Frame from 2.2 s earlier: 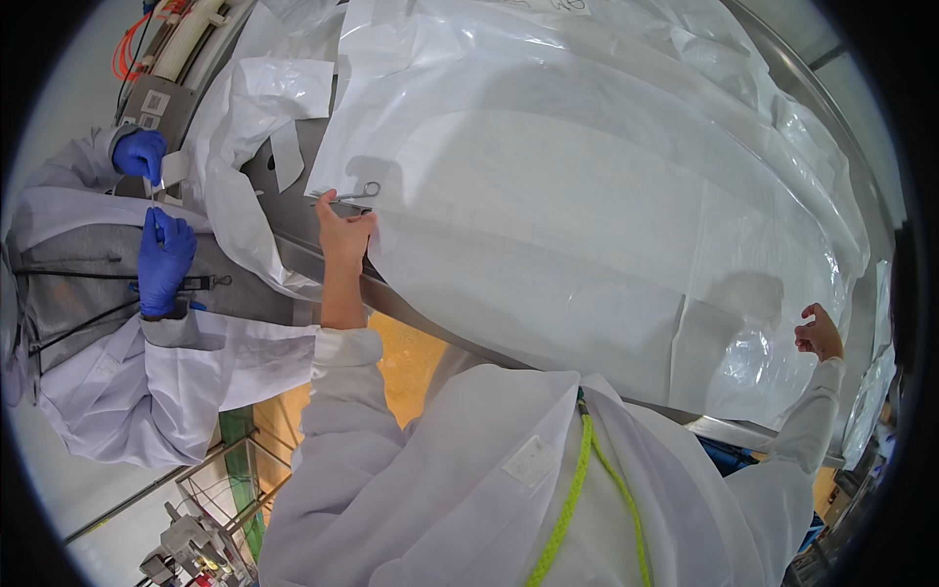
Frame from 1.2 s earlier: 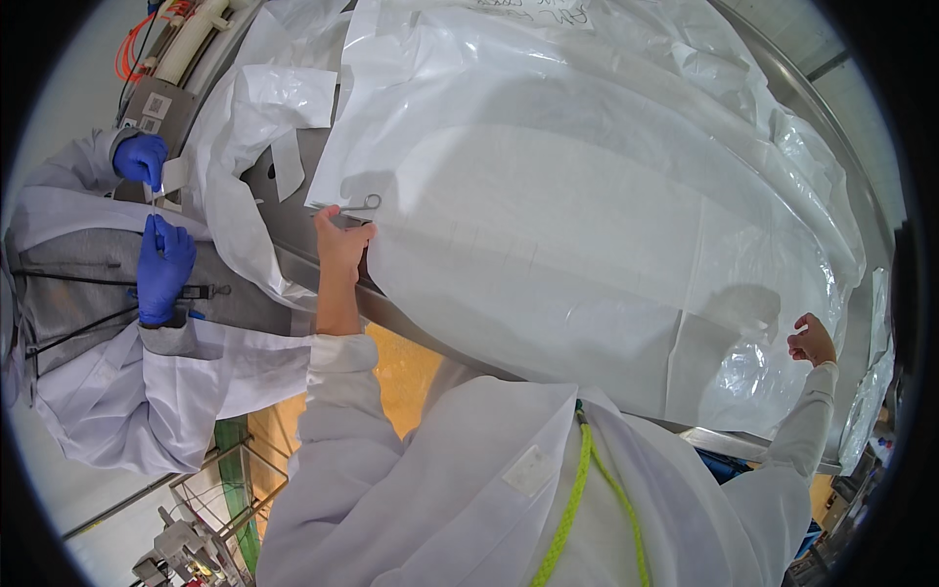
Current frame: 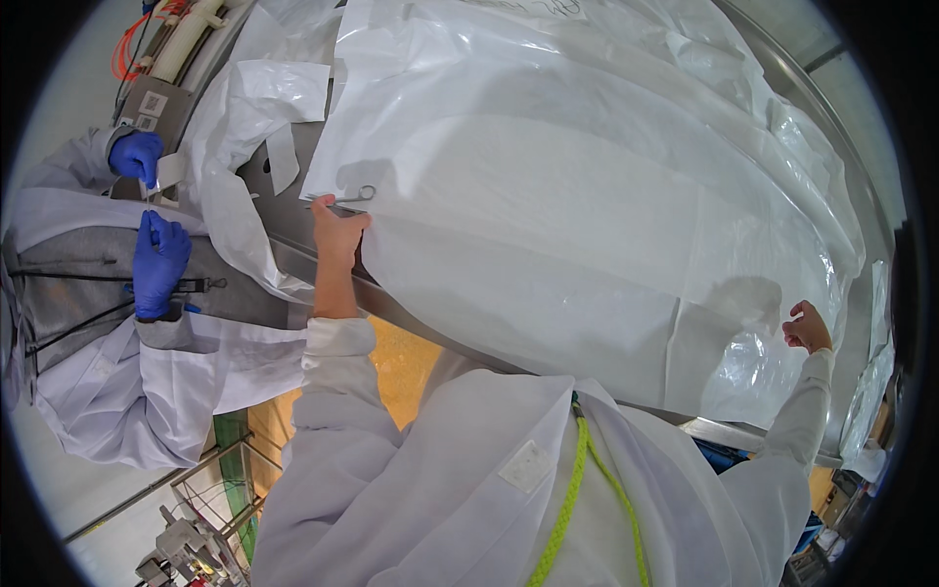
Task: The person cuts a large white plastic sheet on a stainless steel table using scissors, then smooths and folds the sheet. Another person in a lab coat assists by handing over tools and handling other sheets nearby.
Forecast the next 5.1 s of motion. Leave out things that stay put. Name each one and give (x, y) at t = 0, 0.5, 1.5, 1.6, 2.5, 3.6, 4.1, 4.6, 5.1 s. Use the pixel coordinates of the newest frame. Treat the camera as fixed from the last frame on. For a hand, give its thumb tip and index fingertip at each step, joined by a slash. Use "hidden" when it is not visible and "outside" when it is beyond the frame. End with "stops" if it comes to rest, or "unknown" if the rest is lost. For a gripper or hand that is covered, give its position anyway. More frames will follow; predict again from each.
metal scissors: (345, 203) (345, 203) (345, 203) (345, 203) (345, 203) (345, 203) (345, 203) (328, 197) (307, 190)
left hand: (366, 221)/(333, 201) (357, 218)/(326, 200) (369, 219)/(341, 203) (373, 219)/(344, 202) (405, 245)/(403, 210) (400, 250)/(368, 215) (351, 273)/(328, 246) (138, 394)/(117, 381) (175, 328)/(189, 315)
right hand: (787, 328)/(793, 314) (781, 326)/(787, 315) (776, 325)/(791, 321) (777, 321)/(788, 316) (494, 267)/(496, 254) (752, 289)/(761, 287) (436, 189)/(423, 169) (320, 196)/(327, 190) (301, 208)/(301, 212)

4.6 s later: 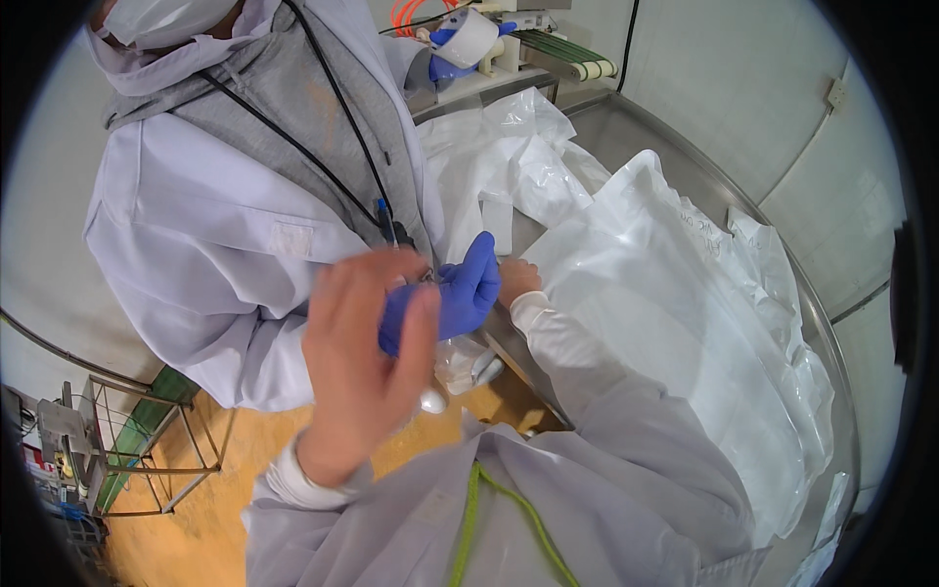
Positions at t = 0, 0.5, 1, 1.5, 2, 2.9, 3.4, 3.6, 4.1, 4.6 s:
metal scissors: (547, 285) (559, 273) (592, 255) (534, 248) (509, 224) (488, 226) (522, 238) (555, 274) (512, 303) (512, 303)
strip of clear tape: hidden hidden (504, 272) (497, 288) (476, 285) (461, 296) (474, 331) (466, 374) (481, 335) (549, 313)
left hand: (438, 302)/(417, 261) (481, 284)/(472, 285) (505, 309)/(501, 303) (487, 320)/(494, 316) (476, 331)/(487, 326) (453, 335)/(468, 336) (457, 381)/(474, 368) (459, 391)/(480, 360) (474, 383)/(505, 321) (538, 368)/(565, 325)
right hand: (503, 276)/(508, 275) (559, 282)/(553, 284) (611, 273)/(579, 254) (578, 260)/(517, 262) (559, 225)/(496, 239) (540, 236)/(489, 233) (573, 237)/(527, 248) (557, 294)/(540, 279) (532, 307)/(511, 277) (564, 321)/(560, 280)

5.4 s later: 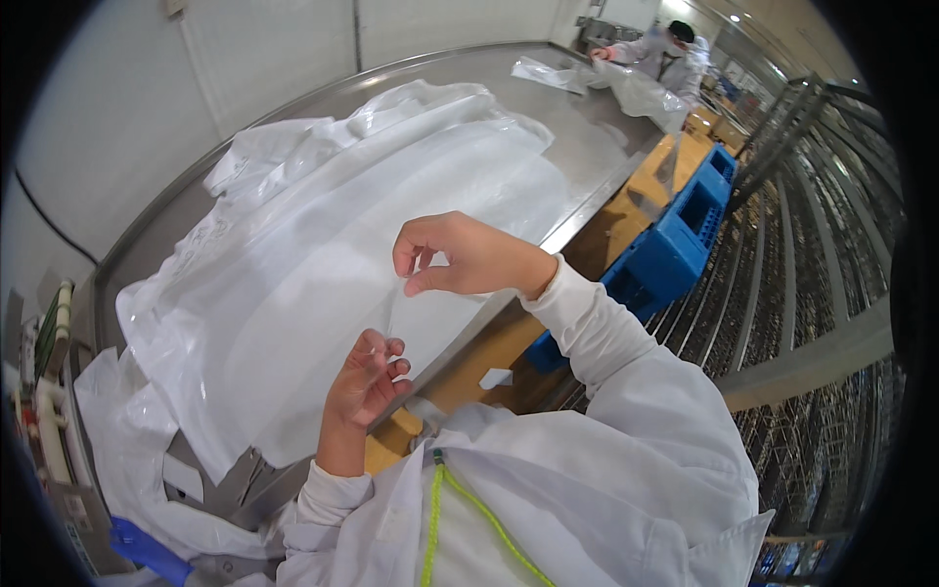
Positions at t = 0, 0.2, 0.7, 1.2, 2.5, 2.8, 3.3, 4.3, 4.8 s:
strip of clear tape: (393, 311) (431, 250) (511, 133) (522, 122) (523, 169) (522, 170) (518, 162) (490, 76) (496, 78)
left hand: (379, 355)/(382, 343) (392, 301)/(410, 298) (491, 156)/(491, 163) (501, 139)/(500, 139) (509, 178)/(497, 174) (507, 177)/(496, 171) (503, 170)/(497, 169) (490, 101)/(470, 81) (478, 91)/(473, 89)
right hand: (415, 277)/(412, 271) (456, 196)/(457, 190) (530, 106)/(532, 104) (541, 103)/(544, 106) (538, 159)/(541, 158) (536, 162)/(539, 160) (534, 151)/(536, 152) (503, 70)/(501, 76) (522, 73)/(514, 62)

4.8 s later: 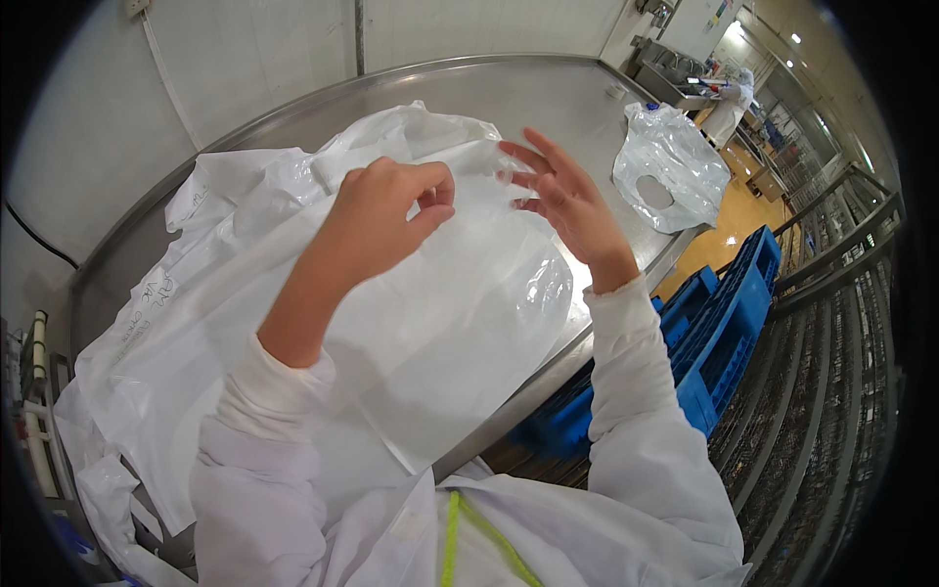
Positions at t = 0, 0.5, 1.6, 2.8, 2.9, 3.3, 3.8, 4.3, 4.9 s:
strip of clear tape: (481, 179) (498, 209) (528, 246) (521, 253) (521, 254) (519, 254) (520, 257) (529, 255) hidden
left hand: (441, 208)/(432, 204) (455, 242)/(468, 227) (506, 261)/(495, 247) (503, 263)/(487, 247) (502, 263)/(487, 247) (499, 266)/(486, 249) (495, 268)/(486, 253) (505, 287)/(507, 275) (445, 412)/(445, 383)
right hand: (529, 176)/(527, 137) (532, 194)/(531, 193) (551, 230)/(553, 230) (540, 241)/(542, 235) (539, 241)/(542, 235) (539, 241)/(543, 235) (540, 240)/(544, 236) (539, 237)/(540, 235) (513, 262)/(544, 235)

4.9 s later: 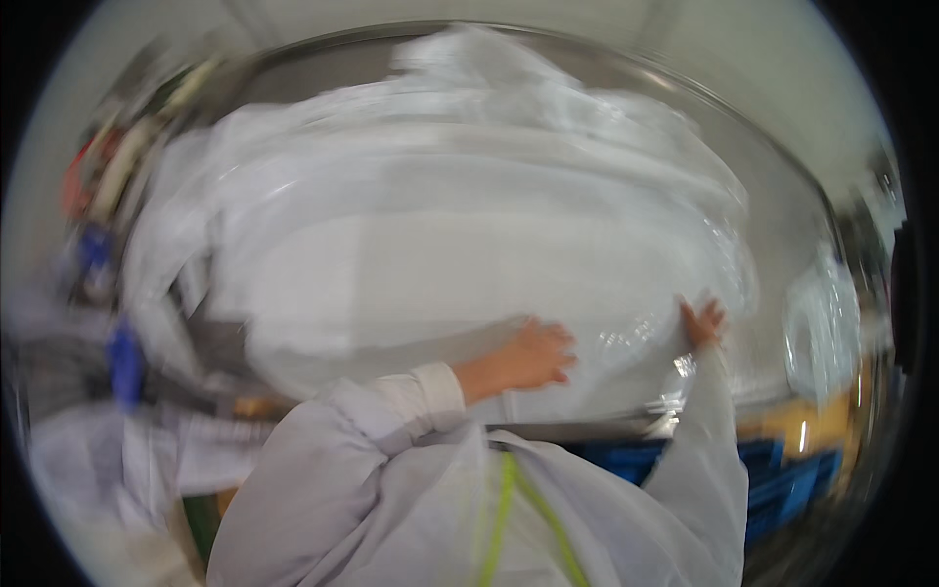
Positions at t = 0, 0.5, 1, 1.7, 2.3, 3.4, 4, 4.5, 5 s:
metal scissors: hidden (217, 359) (216, 340) (135, 439) (104, 502) (143, 476) (211, 343) hidden hidden
strip of clear tape: hidden hidden hidden hidden (145, 450) (159, 501) (182, 390) (446, 408) (672, 300)
left hand: (559, 383)/(576, 358) (266, 392)/(253, 381) (213, 423)/(205, 418) (204, 441)/(196, 437) (144, 463)/(153, 445) (154, 495)/(155, 489) (189, 411)/(180, 382) (406, 415)/(428, 434) (619, 316)/(638, 319)
right hand: (681, 303)/(715, 301) (378, 267)/(365, 256) (250, 319)/(253, 314) (185, 388)/(176, 378) (136, 458)/(159, 442) (185, 456)/(199, 442) (243, 350)/(238, 336) (454, 391)/(441, 391) (688, 303)/(686, 304)

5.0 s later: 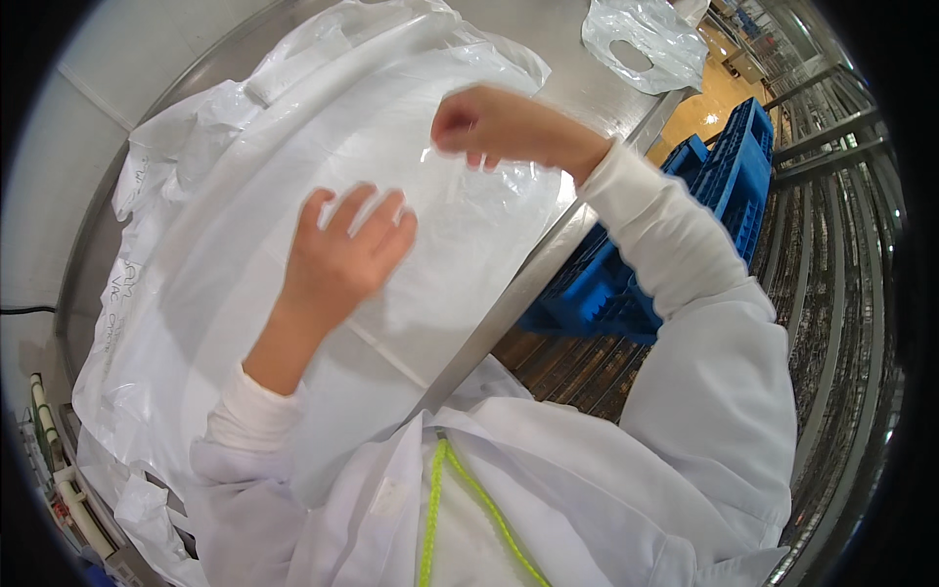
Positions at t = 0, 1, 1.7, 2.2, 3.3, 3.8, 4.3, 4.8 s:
strip of clear tape: (427, 158) (473, 108) (466, 152) (465, 158) (464, 163) (468, 164) hidden hidden
left hand: (387, 229)/(403, 213) (454, 118)/(452, 125) (446, 164)/(439, 171) (447, 173)/(438, 176) (446, 178)/(434, 174) (466, 201)/(460, 176) (462, 223)/(457, 191) (385, 297)/(376, 253)
right hand: (443, 144)/(447, 145) (491, 90)/(491, 87) (487, 134)/(494, 136) (483, 142)/(489, 135) (482, 144)/(487, 140) (475, 149)/(471, 146) (459, 179)/(464, 150) (470, 190)/(475, 156)

